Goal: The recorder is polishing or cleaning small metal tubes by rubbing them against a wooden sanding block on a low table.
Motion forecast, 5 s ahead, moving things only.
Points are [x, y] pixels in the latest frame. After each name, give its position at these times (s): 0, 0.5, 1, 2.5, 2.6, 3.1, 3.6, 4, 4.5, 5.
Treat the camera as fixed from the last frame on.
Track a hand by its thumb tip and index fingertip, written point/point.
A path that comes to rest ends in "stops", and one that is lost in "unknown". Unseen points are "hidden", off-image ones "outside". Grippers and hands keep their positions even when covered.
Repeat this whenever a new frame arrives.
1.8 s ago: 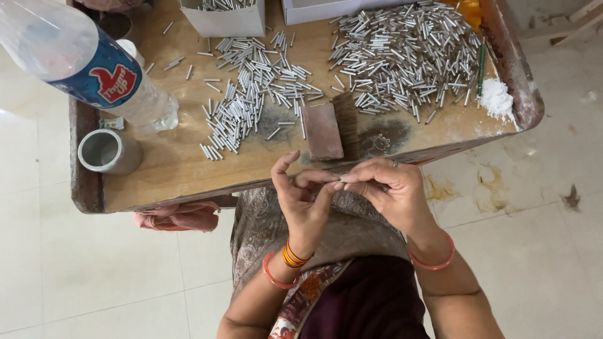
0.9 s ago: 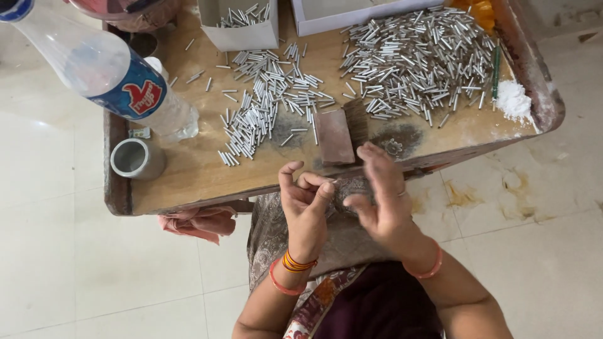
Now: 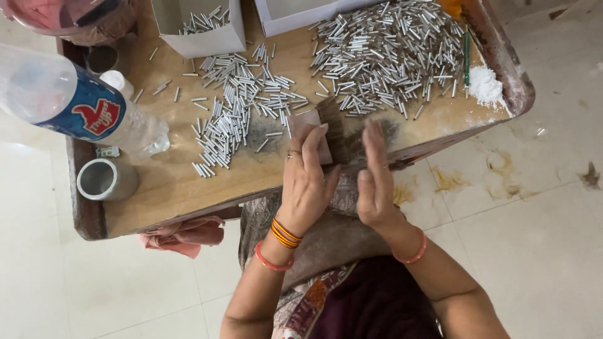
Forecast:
small silver metal tube: hidden hidden hidden hidden hidden hidden [336, 185] [336, 186] [328, 190] [326, 192]
tuft of brown bristles: hidden hidden [344, 155] [350, 197] [341, 196] [359, 155] [351, 180] [347, 186] hidden hidden
left hand: [336, 169]/[321, 125] [323, 164]/[324, 144] [340, 160]/[335, 145] [335, 189]/[319, 166] [332, 193]/[319, 171] [265, 146]/[262, 143] [331, 190]/[306, 168] [329, 189]/[294, 176] [320, 189]/[291, 181] [323, 194]/[288, 176]
right hand: [365, 169]/[368, 129] [349, 163]/[346, 152] [347, 161]/[347, 149] [344, 203]/[347, 187] [346, 199]/[344, 192] [365, 149]/[365, 148] [348, 183]/[347, 180] [342, 184]/[344, 179] [339, 191]/[336, 183] [334, 199]/[331, 190]

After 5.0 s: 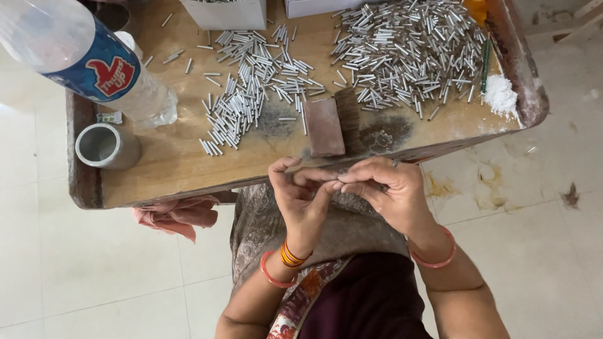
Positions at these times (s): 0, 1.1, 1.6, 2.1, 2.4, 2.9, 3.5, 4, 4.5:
tuft of brown bristles: hidden hidden [355, 148] [373, 143] [367, 150] [362, 187] [374, 143] [363, 174] [354, 176]
left hand: [334, 182]/[300, 160] [340, 159]/[346, 133] [351, 151]/[349, 140] [348, 154]/[340, 123] [338, 175]/[331, 163] [349, 177]/[330, 150] [284, 116]/[281, 110] [337, 175]/[336, 166] [334, 181]/[333, 173]
right hand: [345, 188]/[345, 178] [361, 158]/[359, 145] [360, 149]/[361, 141] [378, 158]/[378, 142] [374, 159]/[377, 154] [355, 195]/[364, 177] [380, 138]/[380, 136] [365, 173]/[362, 170] [363, 177]/[362, 173]

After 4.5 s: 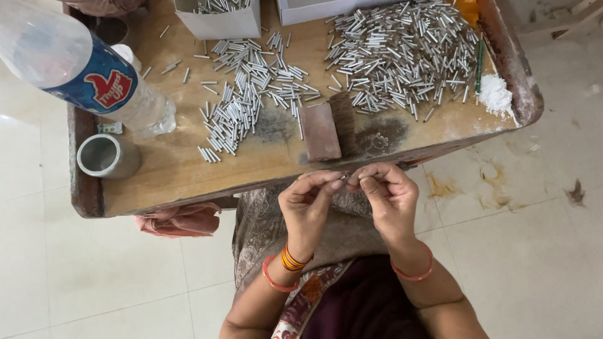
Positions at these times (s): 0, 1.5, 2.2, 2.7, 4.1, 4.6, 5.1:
small silver metal tube: [344, 177] [341, 185] [339, 193] [371, 154] hidden hidden hidden
left hand: [336, 182]/[334, 175] [331, 188]/[290, 163] [334, 193]/[294, 167] [322, 180]/[306, 159] unknown
right hand: [364, 178]/[363, 174] [346, 192]/[343, 178] [347, 199]/[347, 191] [382, 156]/[384, 146] [375, 110]/[391, 94] [376, 102]/[391, 86] [382, 102]/[393, 91]

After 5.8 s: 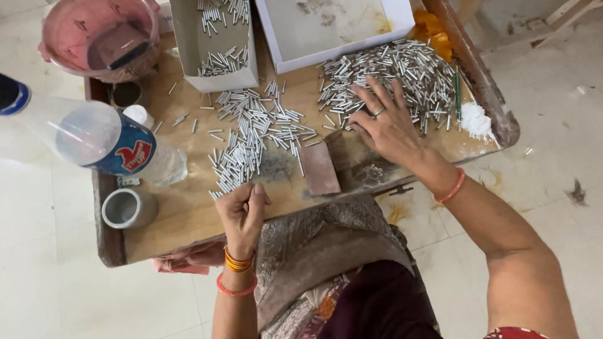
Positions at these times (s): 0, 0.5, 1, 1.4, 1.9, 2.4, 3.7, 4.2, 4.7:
tuft of brown bristles: hidden hidden hidden hidden hidden hidden [347, 165] [376, 169] [376, 184]
large heap of bristle-filled metal tubes: [391, 83] [389, 83] [392, 88] [397, 95] stops
left hand: [258, 188]/[262, 208] [277, 203]/[271, 220] [276, 205]/[270, 221] [272, 190]/[268, 208] [263, 189]/[263, 207] [349, 212]/[324, 162] [344, 171]/[346, 154] [347, 175]/[342, 156] [339, 209]/[332, 192]
right hand: [352, 128]/[357, 123] [337, 146]/[332, 139] [344, 127]/[344, 121] [353, 203]/[330, 126] [347, 196]/[334, 159] [382, 152]/[361, 128] [353, 171]/[354, 162] [375, 169]/[380, 169] [378, 189]/[379, 182]

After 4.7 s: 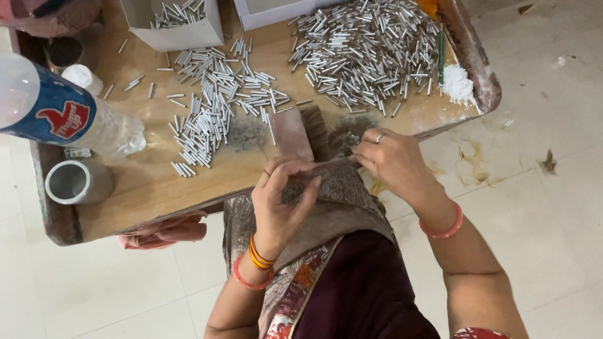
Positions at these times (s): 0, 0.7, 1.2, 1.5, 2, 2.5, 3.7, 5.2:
small silver metal tube: hidden hidden hidden hidden hidden hidden [323, 190] [297, 191]
tuft of brown bristles: [354, 153] [336, 193] [365, 162] [379, 150] [385, 159] [384, 162] [338, 186] hidden
smaller pile of empty silver tubes: [217, 105] [217, 105] [217, 105] [235, 101] [238, 88] [243, 106] [222, 104] [222, 104]
left hand: [316, 181]/[306, 164] [326, 185]/[310, 159] [263, 179]/[252, 167] [256, 167]/[195, 134] [232, 151]/[214, 119] [259, 160]/[258, 149] [318, 196]/[288, 169] [294, 197]/[249, 176]
right hand: [357, 158]/[357, 150] [332, 200]/[335, 182] [372, 156]/[371, 156] [386, 142]/[385, 145] [395, 149]/[396, 153] [395, 153]/[397, 157] [335, 188]/[336, 183] [310, 204]/[303, 175]

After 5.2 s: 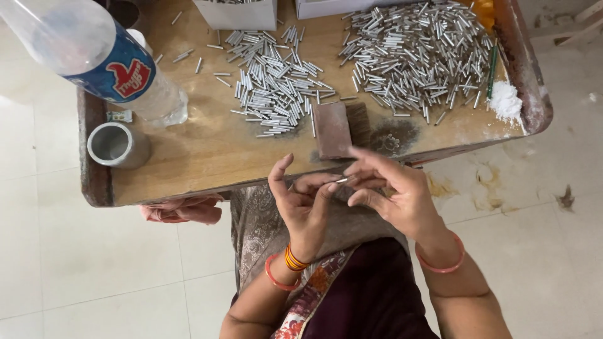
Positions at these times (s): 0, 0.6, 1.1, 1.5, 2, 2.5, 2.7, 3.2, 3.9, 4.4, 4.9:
tuft of brown bristles: hidden hidden hidden hidden hidden [363, 135] [366, 136] [388, 146] [375, 181] [391, 150] [393, 149]
left hand: [336, 186]/[295, 158] [328, 185]/[290, 164] [337, 191]/[301, 168] [356, 169]/[327, 132] [346, 148]/[344, 125] [359, 139]/[358, 124] [360, 140]/[357, 128] [358, 164]/[350, 130] [363, 173]/[345, 146] [295, 154]/[293, 145] [283, 139]/[282, 138]
right hand: [353, 195]/[353, 165] [346, 200]/[344, 173] [349, 195]/[347, 185] [395, 133]/[402, 103] [381, 140]/[384, 120] [365, 141]/[368, 130] [370, 138]/[378, 131] [389, 158]/[393, 142] [368, 188]/[377, 172] [397, 147]/[397, 146] [396, 151]/[396, 148]

